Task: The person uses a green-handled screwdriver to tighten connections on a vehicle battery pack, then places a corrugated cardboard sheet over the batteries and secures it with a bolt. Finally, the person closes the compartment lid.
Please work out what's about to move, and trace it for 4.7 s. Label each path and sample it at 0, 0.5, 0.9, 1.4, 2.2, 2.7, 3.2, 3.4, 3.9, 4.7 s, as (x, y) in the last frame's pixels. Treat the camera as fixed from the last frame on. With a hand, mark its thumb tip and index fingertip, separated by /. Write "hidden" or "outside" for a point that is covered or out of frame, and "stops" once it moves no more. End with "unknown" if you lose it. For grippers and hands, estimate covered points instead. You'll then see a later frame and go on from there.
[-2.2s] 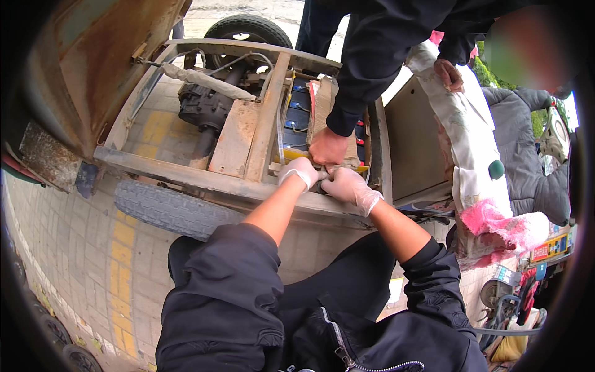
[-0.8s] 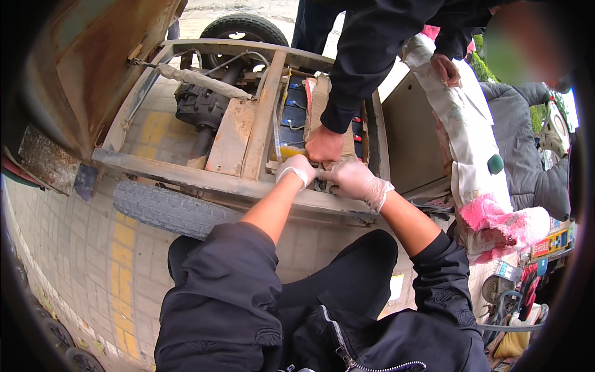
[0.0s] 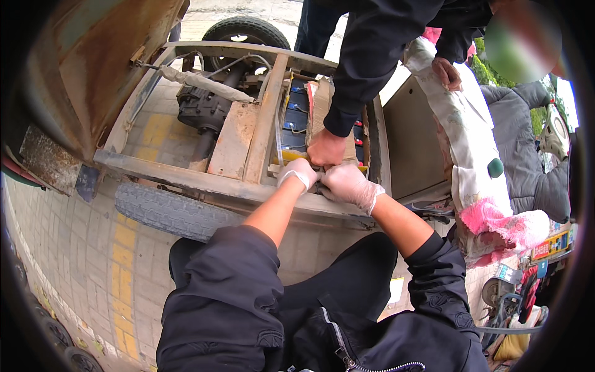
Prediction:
right hand: (325, 191)/(326, 184) (331, 190)/(325, 187) (323, 191)/(330, 187) (323, 188)/(328, 186) (330, 190)/(327, 187) (321, 188)/(324, 183) (324, 188)/(326, 185) (322, 188)/(324, 186) (321, 187)/(324, 186) (329, 180)/(343, 189)

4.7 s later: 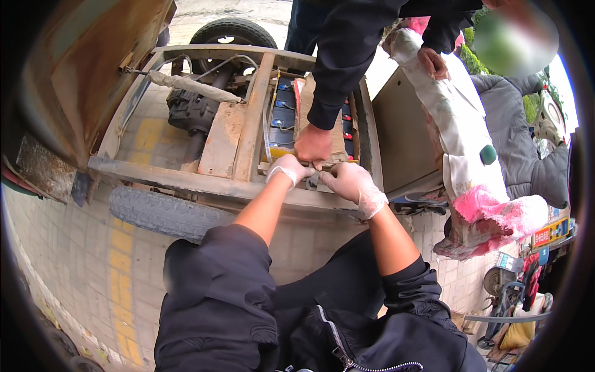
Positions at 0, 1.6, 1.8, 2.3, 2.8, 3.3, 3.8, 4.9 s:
green-handled screwdriver: (488, 154) (488, 154) (488, 154) (488, 154) (488, 154) (488, 154) (469, 168) (533, 210)
white foam sheet with yellow label: hidden (455, 71) (455, 71) (455, 71) (455, 71) (455, 71) (455, 71) (472, 79)
left hand: (313, 174)/(298, 170) (309, 162)/(293, 172) (310, 163)/(295, 171) (310, 163)/(297, 172) (359, 196)/(346, 199) (443, 258)/(425, 277) (519, 224)/(513, 248) (442, 71)/(434, 67)
right hand: (319, 175)/(334, 183) (339, 150)/(340, 148) (313, 109)/(316, 100) (301, 116)/(306, 104) (361, 217)/(348, 219) (497, 145)/(493, 159) (477, 154)/(465, 163) (532, 194)/(533, 194)

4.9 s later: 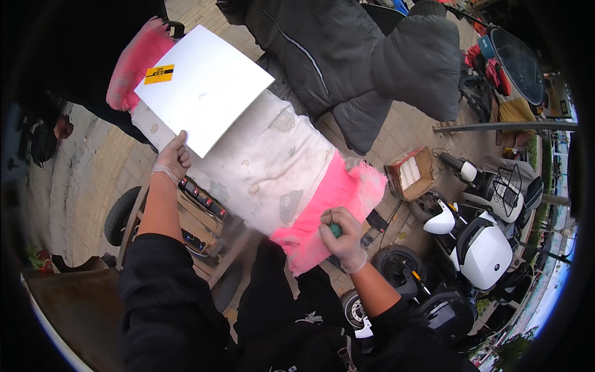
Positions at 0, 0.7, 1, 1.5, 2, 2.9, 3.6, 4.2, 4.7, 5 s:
green-handled screwdriver: (334, 228) (377, 301) (379, 307) (389, 291) (408, 252) (407, 185) (354, 219) (430, 196) (363, 212) (419, 204)
white foam sheet with yellow label: (205, 88) (417, 239) (418, 264) (420, 257) (432, 224) (416, 174) (400, 178) stops
creased brown cardboard piece: hidden (352, 221) (352, 221) (352, 221) (352, 221) (352, 221) (347, 221) (411, 187) stops
white leaflet with QR code: (326, 202) (326, 202) (326, 202) (326, 202) (326, 202) (326, 202) (326, 202) (318, 199) (341, 202) (418, 181)
left hand: (183, 130)/(177, 145) (363, 275)/(356, 276) (382, 282)/(372, 281) (346, 276)/(334, 280) (368, 264)/(358, 272) (361, 250)/(357, 256) (337, 219)/(337, 223) (315, 199)/(306, 200) (332, 200)/(331, 205) (310, 204)/(308, 209)
right hand: (322, 223)/(324, 220) (395, 290)/(389, 280) (395, 298)/(390, 294) (402, 283)/(398, 283) (420, 245)/(415, 246) (413, 181)/(405, 181) (350, 211)/(351, 211) (424, 187)/(425, 190) (359, 202)/(357, 203) (417, 193)/(416, 194)

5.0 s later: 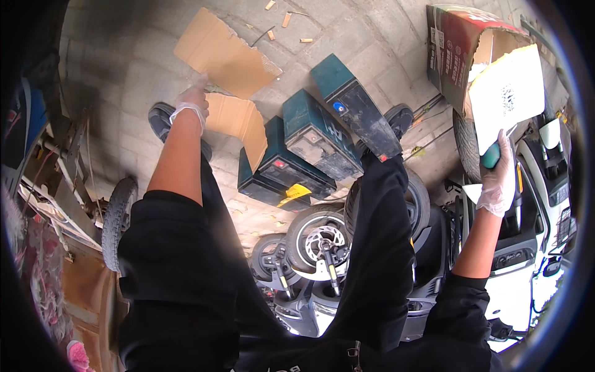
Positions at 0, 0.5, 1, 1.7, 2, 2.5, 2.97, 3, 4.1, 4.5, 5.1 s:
green-handled screwdriver: (491, 155) (352, 122) (271, 62) (282, 146) (466, 204) (437, 238) (352, 348) (349, 354) (291, 194) (278, 206) (437, 188)
white leaflet with QR code: (508, 96) (485, 84) stops
folded brown cardboard strip: (239, 121) (236, 121) (233, 123) (209, 75) (528, 97) (488, 47) stops
flat torn cardboard piece: (226, 55) (226, 55) (238, 68) (255, 95) (487, 141) (496, 65) stops
yellow paper scrap: (296, 193) (296, 193) (296, 193) (296, 193) (296, 193) (296, 193) (296, 193) (296, 193) (296, 193) (278, 174) (469, 167)
left hand: (208, 69)/(209, 81) (204, 85)/(198, 98) (251, 129)/(248, 146) (221, 138)/(223, 150) (237, 161)/(251, 179) (296, 277)/(306, 274) outside outside (266, 273)/(275, 267) (257, 243)/(262, 244) (348, 284)/(340, 277)
right hand: (500, 127)/(493, 123) (342, 99)/(344, 87) (263, 65)/(270, 60) (264, 129)/(268, 125) (487, 175)/(481, 160) (449, 217)/(435, 200) (348, 347)/(332, 339) (346, 354)/(332, 346) (295, 177)/(294, 180) (279, 181)/(278, 187) (454, 164)/(446, 164)

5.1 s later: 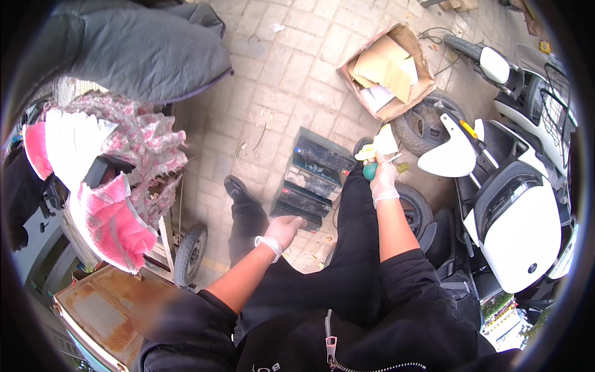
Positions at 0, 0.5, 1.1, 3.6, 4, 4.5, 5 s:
green-handled screwdriver: (371, 170) (359, 192) (69, 226) hidden (113, 364) (97, 328) hidden
rusty hinged cargo box with teal canopy: (107, 316) (107, 316) (107, 316) (123, 330) (114, 337) (110, 314) (111, 284)
left hand: (300, 219)/(303, 224) (258, 227)/(281, 242) (65, 241)/(88, 239) outside outside (134, 359)/(139, 355) (127, 322)/(137, 323)
right hand: (374, 150)/(370, 153) (344, 156)/(341, 179) (68, 229)/(82, 230) outside/(120, 371) (116, 366)/(114, 363) (100, 328)/(101, 332) unknown

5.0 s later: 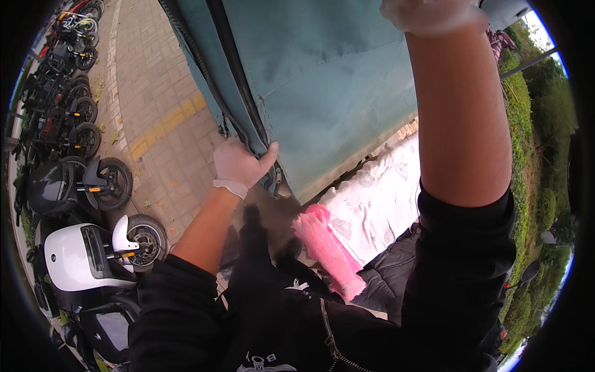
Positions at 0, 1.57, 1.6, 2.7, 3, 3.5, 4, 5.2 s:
green-handled screwdriver: hidden (291, 254) (291, 252) (288, 245) (286, 244) (287, 243) (294, 246) (279, 244)
rusty hinged cargo box with teal canopy: (311, 93) (290, 152) stops
left hand: (275, 150)/(260, 153) (278, 244)/(289, 248) (279, 243)/(290, 247) (276, 235)/(289, 239) (274, 235)/(286, 240) (275, 234)/(288, 239) (282, 235)/(295, 240) (268, 233)/(279, 239)

